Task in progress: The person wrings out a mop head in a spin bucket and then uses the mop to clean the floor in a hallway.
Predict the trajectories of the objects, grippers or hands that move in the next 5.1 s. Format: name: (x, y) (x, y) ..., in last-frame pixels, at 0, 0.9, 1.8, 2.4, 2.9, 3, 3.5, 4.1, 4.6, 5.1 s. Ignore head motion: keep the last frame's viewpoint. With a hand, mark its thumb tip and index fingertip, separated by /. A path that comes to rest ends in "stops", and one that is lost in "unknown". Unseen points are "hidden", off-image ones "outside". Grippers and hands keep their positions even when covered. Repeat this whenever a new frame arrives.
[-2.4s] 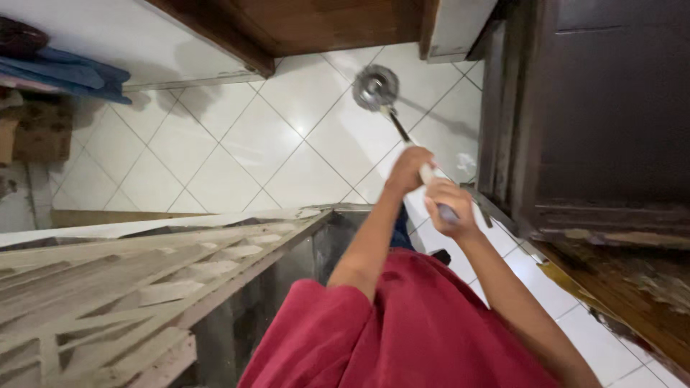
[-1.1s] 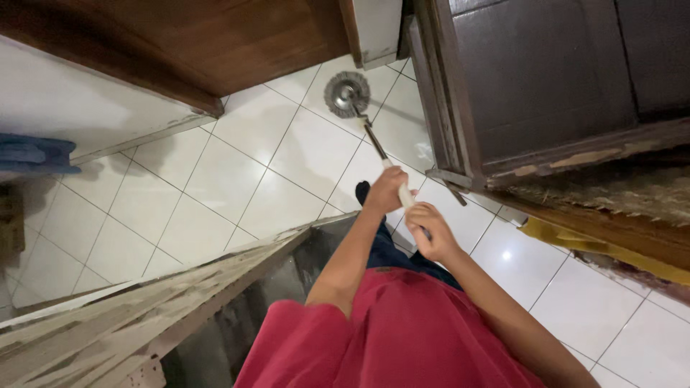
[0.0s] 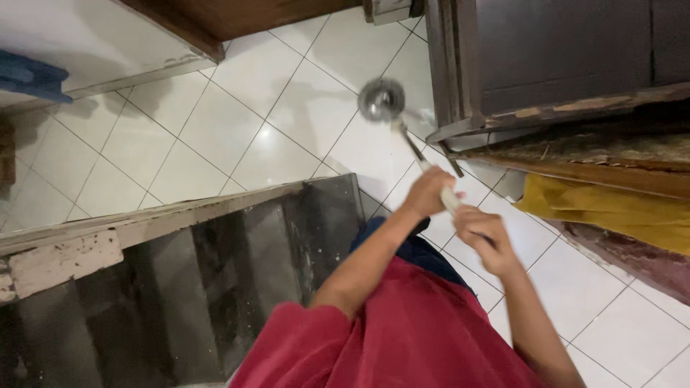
spin mop with beige and steel handle: (420, 162) (388, 215) (415, 202) (417, 240) (429, 221) (430, 215) (502, 244) outside outside outside
left hand: (464, 197)/(446, 195) (436, 232)/(420, 234) (417, 231)/(424, 203) (402, 252)/(402, 233) (386, 239)/(386, 230) (389, 240)/(389, 231) (452, 256)/(455, 247) (646, 347)/(625, 323) outside outside
right hand: (466, 239)/(471, 241) (435, 280)/(439, 283) (444, 251)/(442, 260) (419, 244)/(424, 256) (434, 211)/(440, 221) (441, 202)/(444, 209) (538, 240)/(542, 252) outside outside outside

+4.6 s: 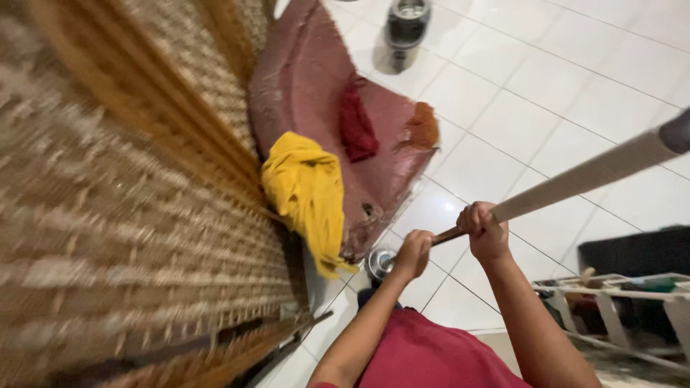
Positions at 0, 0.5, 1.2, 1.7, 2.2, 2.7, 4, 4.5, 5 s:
spin mop with beige and steel handle: (451, 234) (508, 198) (613, 80) outside outside outside outside outside outside
left hand: (431, 241)/(433, 240) (469, 199)/(448, 206) (494, 119)/(500, 117) (488, 78)/(490, 80) (457, 23)/(458, 27) outside outside outside outside
right hand: (483, 208)/(482, 229) (588, 166)/(556, 187) outside/(672, 97) outside outside outside outside outside outside

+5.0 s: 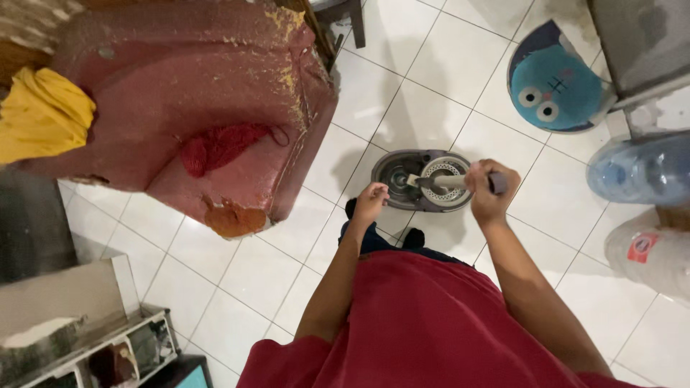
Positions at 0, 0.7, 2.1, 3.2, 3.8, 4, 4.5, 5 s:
spin mop with beige and steel handle: (455, 181) (435, 172) (458, 208) (512, 210) (540, 225) (569, 235) (605, 226) (637, 211)
left hand: (386, 188)/(388, 187) (369, 209)/(370, 207) (431, 209)/(433, 201) (484, 209)/(484, 198) (489, 211)/(491, 200) (515, 220)/(514, 210) (459, 196)/(464, 178) (475, 206)/(478, 195)
right hand: (475, 159)/(476, 181) (459, 168)/(464, 187) (459, 213)/(471, 216) (505, 191)/(507, 209) (632, 238)/(593, 256) (676, 252)/(647, 277) (671, 228)/(652, 253) (689, 199)/(683, 229)

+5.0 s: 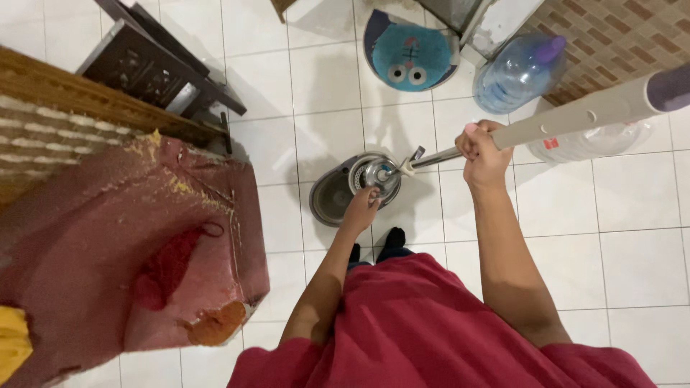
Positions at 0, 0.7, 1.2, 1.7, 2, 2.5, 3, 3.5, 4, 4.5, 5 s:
spin mop with beige and steel handle: (451, 154) (429, 154) (405, 171) (391, 202) (390, 169) (380, 178) (387, 164) (383, 168) (364, 171) (364, 191) (387, 187)
left hand: (380, 200)/(378, 190) (364, 204)/(362, 198) (343, 214)/(341, 209) (329, 236)/(328, 233) (323, 234)/(322, 232) (325, 224)/(325, 220) (325, 222)/(325, 217) (320, 226)/(322, 222) (326, 225)/(327, 221) (322, 222)/(321, 218) (318, 225)/(320, 222)
right hand: (472, 128)/(485, 150) (432, 130)/(439, 149) (412, 158)/(407, 167) (385, 194)/(382, 197) (391, 154)/(397, 161) (400, 160)/(402, 168) (407, 133)/(414, 144) (392, 141)/(399, 156) (359, 153)/(365, 164) (357, 188)/(362, 190) (385, 172)/(386, 177)

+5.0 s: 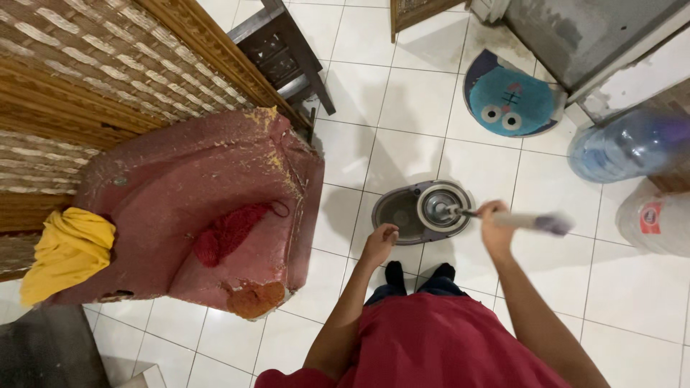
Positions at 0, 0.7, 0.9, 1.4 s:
left hand: (398, 232)/(399, 230) (398, 231)/(398, 226) (394, 238)/(394, 234) (419, 236)/(420, 233)
right hand: (486, 201)/(485, 205) (491, 189)/(487, 200) (472, 210)/(471, 213) (494, 214)/(496, 225)

